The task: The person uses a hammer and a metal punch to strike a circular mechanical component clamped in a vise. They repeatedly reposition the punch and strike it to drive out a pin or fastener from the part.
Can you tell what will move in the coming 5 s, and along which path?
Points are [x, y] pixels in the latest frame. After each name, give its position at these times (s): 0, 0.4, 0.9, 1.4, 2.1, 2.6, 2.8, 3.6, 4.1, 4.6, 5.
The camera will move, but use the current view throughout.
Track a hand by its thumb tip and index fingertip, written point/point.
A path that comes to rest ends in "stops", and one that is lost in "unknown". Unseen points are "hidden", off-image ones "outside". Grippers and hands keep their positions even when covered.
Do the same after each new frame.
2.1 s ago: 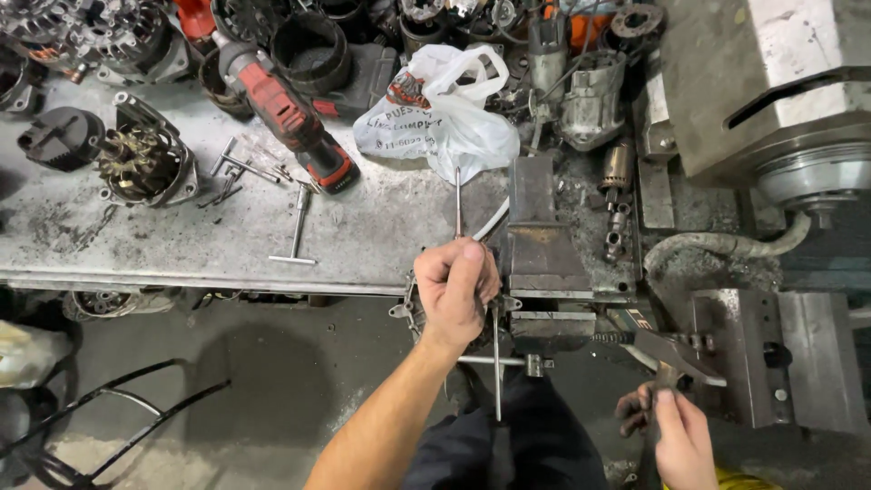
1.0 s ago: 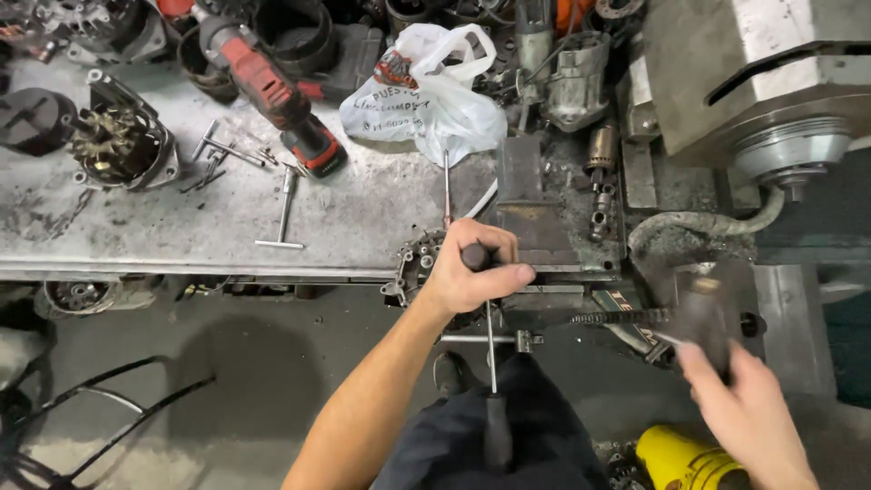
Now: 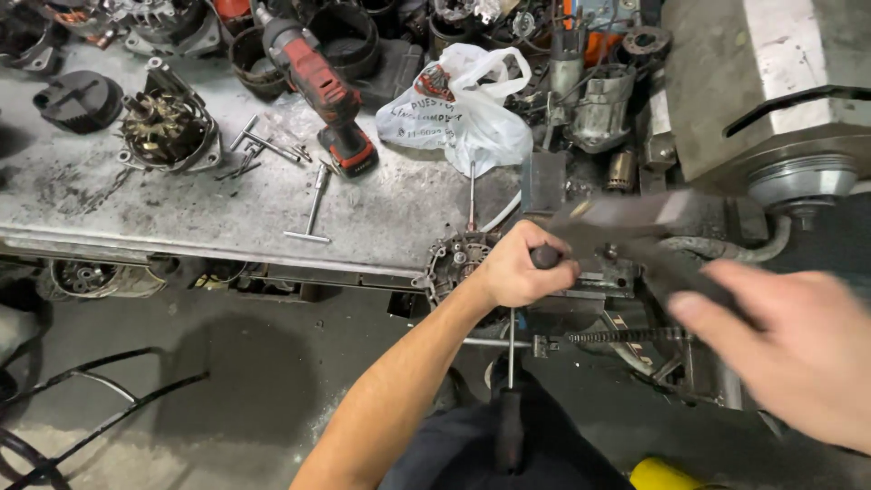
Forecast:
cross-peen hammer: [674, 265] [687, 262] [706, 269] [624, 281] [671, 341] [697, 394] [680, 389] [725, 401] [735, 421] [749, 427] [728, 421]
small dark-handled punch: [543, 257] [544, 255] [542, 258] [542, 259] [531, 260] [495, 238] [498, 244] hidden hidden [556, 307] [547, 292]
left hand: [572, 272]/[549, 287] [573, 271]/[549, 286] [571, 272]/[551, 287] [570, 278]/[569, 282] [529, 239]/[543, 264] [505, 217]/[500, 240] [487, 218]/[495, 246] [541, 211]/[544, 260] [518, 215]/[539, 242] [577, 279]/[554, 312] [565, 292]/[555, 304]
right hand: [691, 310]/[698, 331] [706, 306]/[717, 321] [697, 315]/[689, 286] [637, 330]/[654, 357] [683, 390]/[679, 413] [719, 430]/[680, 441] [703, 420]/[660, 434] [770, 431]/[696, 448] [782, 460]/[698, 462] [799, 461]/[721, 467] [767, 449]/[704, 465]

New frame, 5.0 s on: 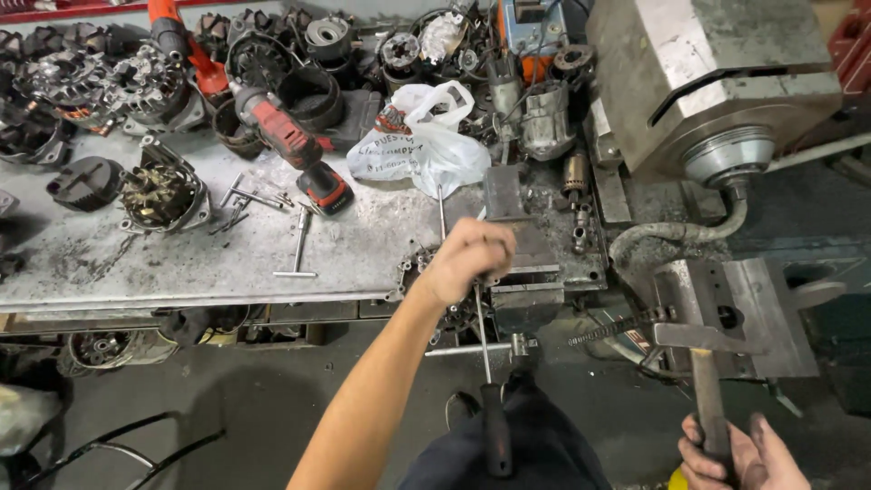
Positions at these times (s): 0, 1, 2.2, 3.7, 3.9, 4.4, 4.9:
cross-peen hammer: [708, 385] [664, 383] [639, 392] [530, 289] [523, 290] [538, 286] [551, 307]
small dark-handled punch: [491, 265] [467, 233] [477, 247] [440, 407] [415, 405] [409, 409] [435, 389]
long black-handled screwdriver: [489, 378] [489, 378] [489, 378] [471, 392] [444, 384] [437, 387] [461, 366]
left hand: [503, 261]/[497, 274] [437, 201]/[472, 227] [487, 268]/[492, 232] [469, 422]/[459, 407] [441, 413]/[435, 409] [434, 417]/[425, 413] [464, 399]/[457, 386]
right hand: [748, 406]/[692, 433] [685, 413]/[656, 427] [666, 406]/[636, 431] [544, 306]/[530, 334] [536, 311]/[524, 340] [547, 299]/[533, 330] [538, 349]/[536, 360]

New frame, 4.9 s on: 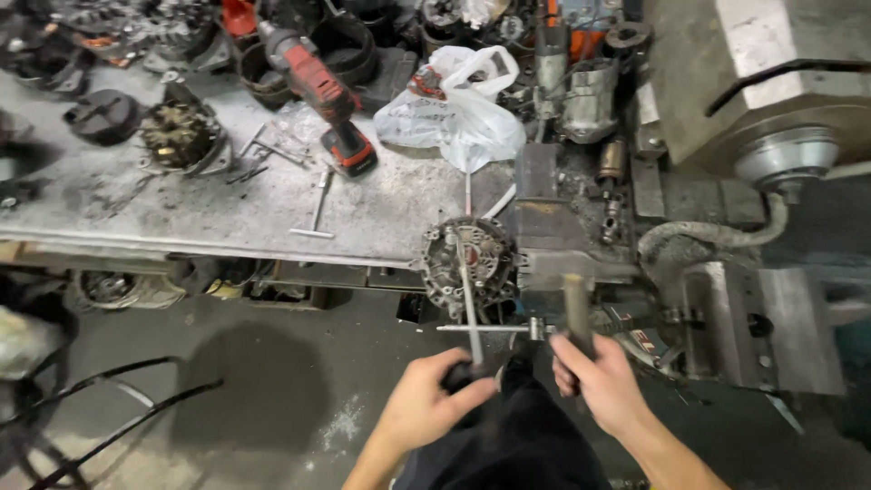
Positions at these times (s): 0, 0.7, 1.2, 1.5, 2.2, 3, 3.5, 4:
cross-peen hammer: [577, 302] [725, 302] [730, 258] [727, 249] [727, 256] [738, 263] [710, 253] [692, 255]
small dark-handled punch: [457, 377] [585, 362] [589, 354] [590, 361] [588, 368] [583, 334] [580, 372] [580, 364]
long black-handled screwdriver: [476, 354] [588, 307] [618, 298] [618, 293] [623, 301] [614, 293] [610, 288] [603, 289]
left hand: [487, 389]/[480, 376] [580, 303]/[590, 311] [572, 278]/[584, 281] [576, 274]/[588, 283] [587, 281]/[596, 285] [602, 324]/[583, 332] [652, 338]/[645, 294] [656, 323]/[649, 281]
right hand: [560, 343]/[557, 354] [662, 365]/[698, 360] [693, 322]/[727, 315] [694, 312]/[731, 301] [693, 318]/[726, 309] [689, 314]/[731, 313] [670, 302]/[695, 301] [653, 308]/[682, 301]

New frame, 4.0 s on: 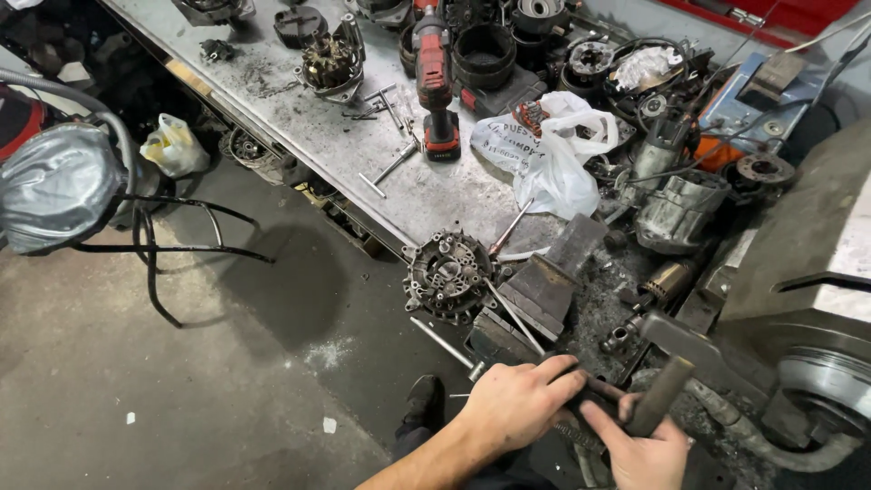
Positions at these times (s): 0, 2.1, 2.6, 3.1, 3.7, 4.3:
cross-peen hammer: [661, 392] hidden hidden [696, 327] [679, 277] [661, 216]
small dark-handled punch: [470, 396] [439, 227] [469, 204] [478, 211] [509, 207] [516, 234]
long black-handled screwdriver: [547, 359] [522, 352] stops
left hand: [559, 413]/[578, 373] [486, 223]/[468, 235] [462, 169]/[470, 210] [474, 182]/[479, 219] [525, 216]/[525, 228] [549, 249]/[535, 261]

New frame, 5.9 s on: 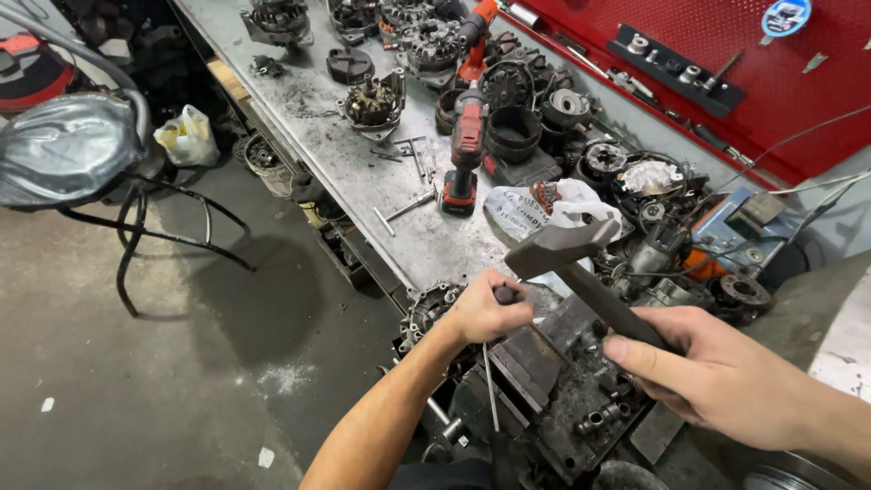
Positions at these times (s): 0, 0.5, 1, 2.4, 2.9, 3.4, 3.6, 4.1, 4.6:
cross-peen hammer: [595, 294] [587, 283] [572, 292] [595, 299] [710, 323] [553, 459] [532, 474] outside outside
small dark-handled punch: [504, 295] [503, 293] [500, 292] [497, 293] [497, 304] [464, 304] [449, 291] [475, 299] [470, 278]
left hand: [527, 314]/[508, 324] [525, 315]/[510, 321] [524, 313]/[532, 283] [522, 309]/[510, 321] [503, 282]/[503, 313] [467, 274]/[465, 296] [460, 264]/[459, 280] [494, 285]/[480, 301] [482, 261]/[473, 277]
right hand: [615, 349]/[625, 382] [604, 333]/[615, 363] [582, 340]/[591, 364] [586, 347]/[586, 369] [703, 383]/[688, 388] outside/[532, 457] outside/[507, 463] outside outside

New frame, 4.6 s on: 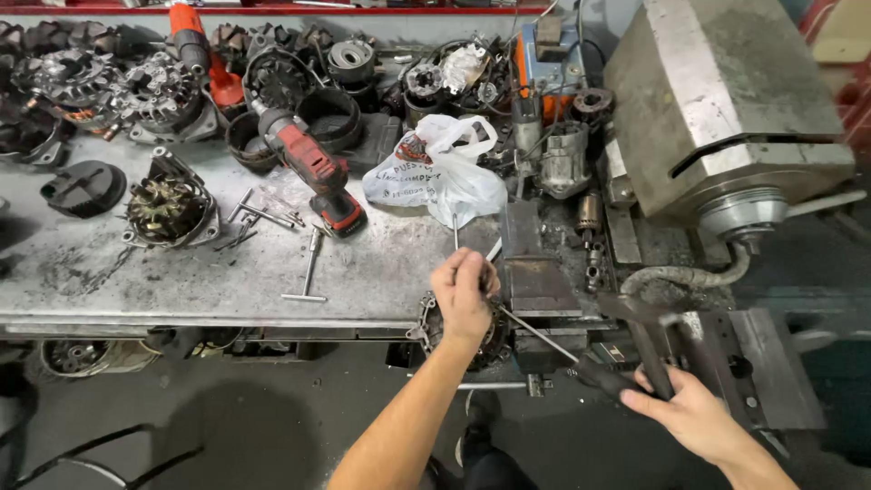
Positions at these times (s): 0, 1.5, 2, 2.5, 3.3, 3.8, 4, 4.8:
cross-peen hammer: [651, 357] [715, 365] [716, 368] [733, 276] [648, 268] [607, 264] [593, 262] [593, 262]
small dark-handled punch: [485, 280] [610, 376] [615, 385] [546, 304] [471, 268] [484, 263] [485, 271] [493, 263]
long black-handled screwdriver: [574, 359] [597, 352] [595, 356] [582, 314] [508, 233] [526, 215] [521, 227] [551, 220]
left hand: [478, 258]/[486, 277] [579, 365]/[583, 336] [574, 368]/[578, 349] [548, 316]/[538, 301] [503, 273]/[498, 265] [504, 266]/[501, 258] [502, 274]/[500, 267] [507, 270]/[508, 258]
right hand: [632, 396]/[638, 392] [664, 395]/[683, 405] [659, 397]/[682, 410] [689, 309]/[673, 320] [527, 251]/[521, 189] [498, 209]/[516, 206] [499, 217]/[515, 220] [535, 193]/[548, 195]

